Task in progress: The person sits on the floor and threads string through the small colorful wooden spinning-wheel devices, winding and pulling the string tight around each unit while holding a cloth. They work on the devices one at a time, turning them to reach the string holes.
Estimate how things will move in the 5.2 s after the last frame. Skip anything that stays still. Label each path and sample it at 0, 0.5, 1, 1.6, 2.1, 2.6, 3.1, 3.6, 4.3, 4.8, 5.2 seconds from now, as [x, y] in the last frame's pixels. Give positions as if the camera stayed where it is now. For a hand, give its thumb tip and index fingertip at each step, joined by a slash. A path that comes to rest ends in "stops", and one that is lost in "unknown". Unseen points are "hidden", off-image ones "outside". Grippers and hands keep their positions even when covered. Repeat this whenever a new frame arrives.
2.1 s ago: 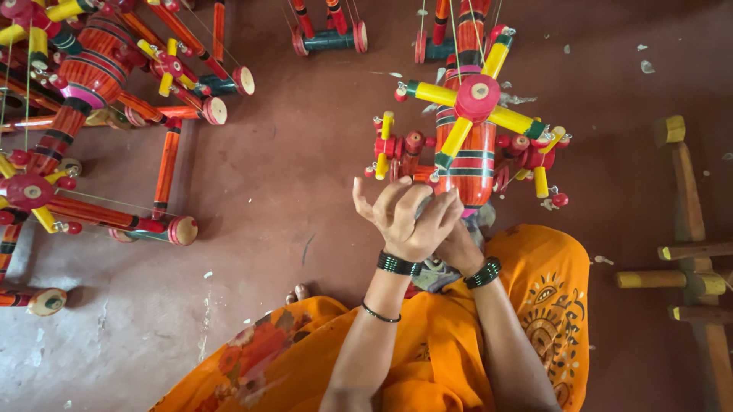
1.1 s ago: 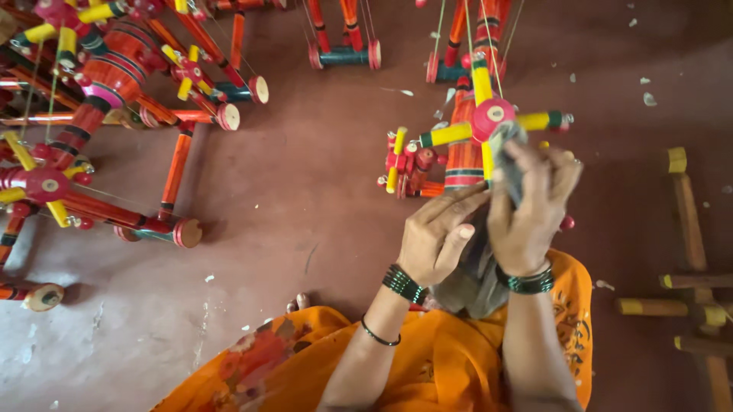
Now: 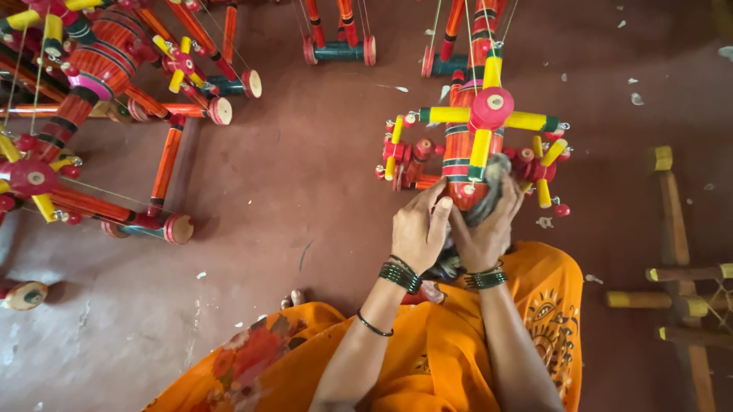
grey striped cloth: [472, 223] [454, 256] [431, 259] [415, 252] [413, 253] [412, 252] [410, 254] [411, 249] [408, 248] [411, 263] [411, 264]
left hand: [445, 197]/[442, 177] [464, 206]/[444, 182] [436, 205]/[430, 201] [384, 146]/[390, 140] [381, 161]/[387, 141] [382, 163]/[387, 144] [382, 162]/[386, 145] [382, 164]/[383, 144] [360, 181]/[379, 179] [372, 187]/[377, 182] [374, 188]/[376, 183]
right hand: [449, 202]/[501, 175] [506, 191]/[468, 181] [439, 208]/[420, 215] [426, 212]/[414, 231] [424, 213]/[409, 224] [421, 214]/[407, 221] [421, 216]/[407, 219] [428, 205]/[411, 220] [397, 223]/[397, 190] [397, 241]/[387, 225] [398, 242]/[388, 226]

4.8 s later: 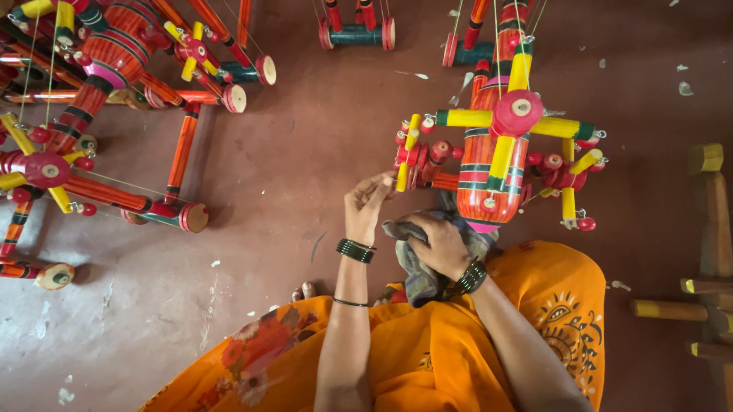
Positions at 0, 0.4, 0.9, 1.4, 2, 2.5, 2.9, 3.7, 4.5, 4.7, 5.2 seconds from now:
red and yellow wooden toy walker: [496, 130] [496, 132] [496, 132] [495, 131] [495, 131] [494, 127] [494, 127] [494, 127] [498, 115] [501, 115] [504, 111]
grey striped cloth: [424, 261] [424, 262] [424, 262] [423, 261] [424, 262] [424, 262] [424, 263] [516, 263] [531, 225] stops
left hand: [386, 181]/[392, 175] [389, 182]/[391, 176] [389, 183]/[391, 177] [389, 184]/[391, 178] [389, 184]/[391, 178] [387, 183]/[387, 174] [379, 177]/[376, 167] [492, 208]/[486, 172] [475, 200]/[478, 176] stops
right hand: [410, 237]/[401, 220] [412, 239]/[401, 222] [411, 240]/[402, 222] [410, 239]/[401, 224] [411, 239]/[402, 223] [411, 240]/[403, 224] [410, 241]/[402, 225] [616, 186]/[603, 187] [568, 153]/[597, 137] [565, 160]/[588, 138] [589, 148]/[585, 141]

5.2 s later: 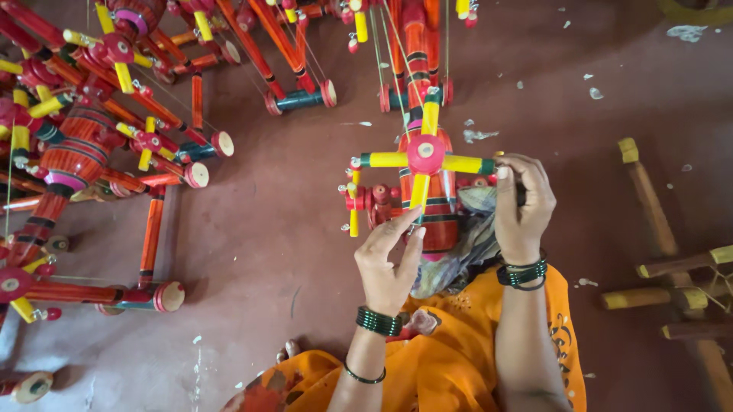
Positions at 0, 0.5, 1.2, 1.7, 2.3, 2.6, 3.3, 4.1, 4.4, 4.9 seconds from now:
red and yellow wooden toy walker: [426, 149] [427, 149] [423, 147] [421, 149] [424, 118] [421, 118] [427, 122] [432, 132] stops
left hand: [418, 231]/[415, 208] [420, 231]/[418, 207] [432, 235]/[426, 208] [430, 268]/[405, 234] [472, 253]/[471, 245] [472, 259]/[471, 247] [466, 267]/[465, 251] outside outside outside
right hand: [505, 167]/[501, 161] [506, 163]/[502, 158] [506, 166]/[517, 150] [460, 248]/[455, 245] outside outside outside outside [381, 13]/outside [383, 23]/outside

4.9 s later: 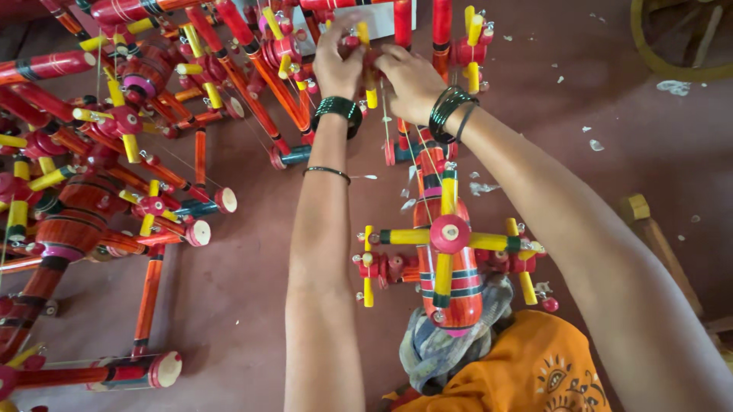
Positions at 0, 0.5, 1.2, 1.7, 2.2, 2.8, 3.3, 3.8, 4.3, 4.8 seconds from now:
red and yellow wooden toy walker: [438, 189] [436, 187] [437, 186] [436, 186] [436, 184] [437, 196] [437, 187] [430, 168] [410, 150] [435, 156]
grey striped cloth: [447, 343] [447, 343] [447, 343] [447, 343] [447, 343] [447, 343] [447, 343] [447, 343] [447, 343] [428, 363]
left hand: [359, 42]/[356, 8] [335, 41]/[330, 14] [353, 98]/[344, 85] [341, 104]/[337, 96] [405, 252]/[408, 229] [433, 316]/[436, 289] [459, 300]/[399, 269] [475, 302]/[419, 269] [366, 284]/[323, 277] [419, 348]/[419, 321]
right hand: [390, 89]/[378, 67] [413, 98]/[400, 79] [405, 145]/[398, 133] [403, 145]/[400, 134] [495, 199]/[475, 184] [466, 292]/[465, 260] [488, 279]/[483, 269] unknown

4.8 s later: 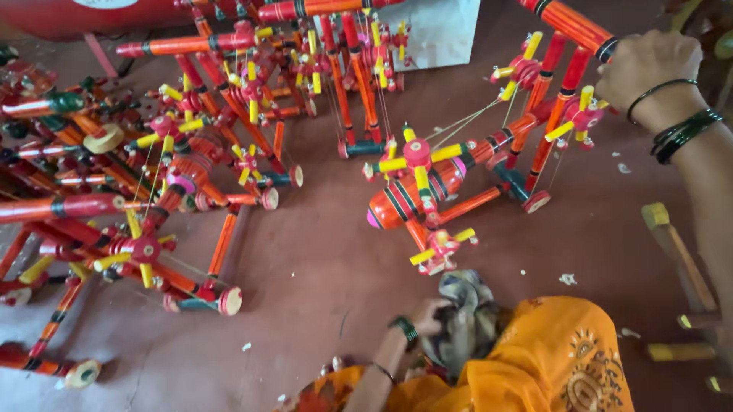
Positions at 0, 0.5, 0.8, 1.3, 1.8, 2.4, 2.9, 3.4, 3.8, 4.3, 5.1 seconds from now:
red and yellow wooden toy walker: [481, 154] [449, 186] [415, 212] [418, 213] [450, 240] [460, 246] [470, 206] [460, 169] [461, 169] [476, 209] [485, 173]
grey striped cloth: [460, 320] [430, 396] [430, 396] [430, 396] [430, 396] [430, 396] [430, 396] [384, 323] [415, 363] [410, 349] [429, 318]
left hand: [448, 324]/[449, 302] [505, 268]/[495, 240] [536, 216]/[498, 140] [470, 232]/[474, 186] [486, 253]/[493, 196] [419, 264]/[434, 237] [406, 170]/[419, 156] [392, 299]/[380, 277] [406, 365]/[419, 333] [420, 358]/[416, 319] [430, 297]/[426, 292]
right hand: [607, 76]/[625, 73] [530, 138]/[551, 144] [513, 147]/[511, 138] [498, 116]/[492, 114] [526, 164]/[526, 155] [531, 209]/[545, 194] [552, 181]/[555, 160] [522, 121]/[524, 111] [522, 125]/[523, 116] [560, 197]/[567, 180] [563, 149]/[566, 133]

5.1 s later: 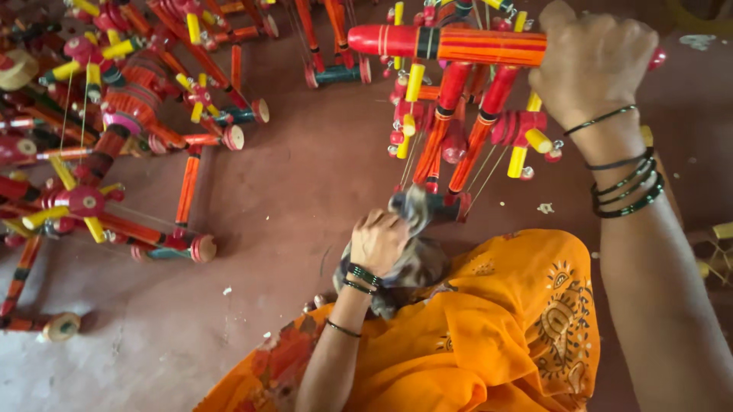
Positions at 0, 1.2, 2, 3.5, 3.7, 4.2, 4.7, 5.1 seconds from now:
red and yellow wooden toy walker: [467, 97] [464, 91] [460, 100] [489, 88] [452, 76] [470, 94] [470, 94] [464, 98]
grey striped cloth: [407, 254] [424, 234] [423, 228] [415, 177] [440, 146] [443, 150] [402, 167] [464, 309]
left hand: [408, 233]/[404, 228] [444, 225]/[448, 208] [420, 212]/[406, 194] [495, 142]/[452, 105] [545, 68]/[544, 17] [407, 30]/[375, 31] [428, 181]/[424, 121] [478, 319]/[509, 282]
right hand: [555, 64]/[561, 43] [565, 64]/[567, 46] [558, 64]/[560, 48] [540, 63]/[555, 51] [539, 46]/[554, 52] [536, 65]/[547, 50] [538, 68]/[550, 51] [545, 69]/[556, 56]

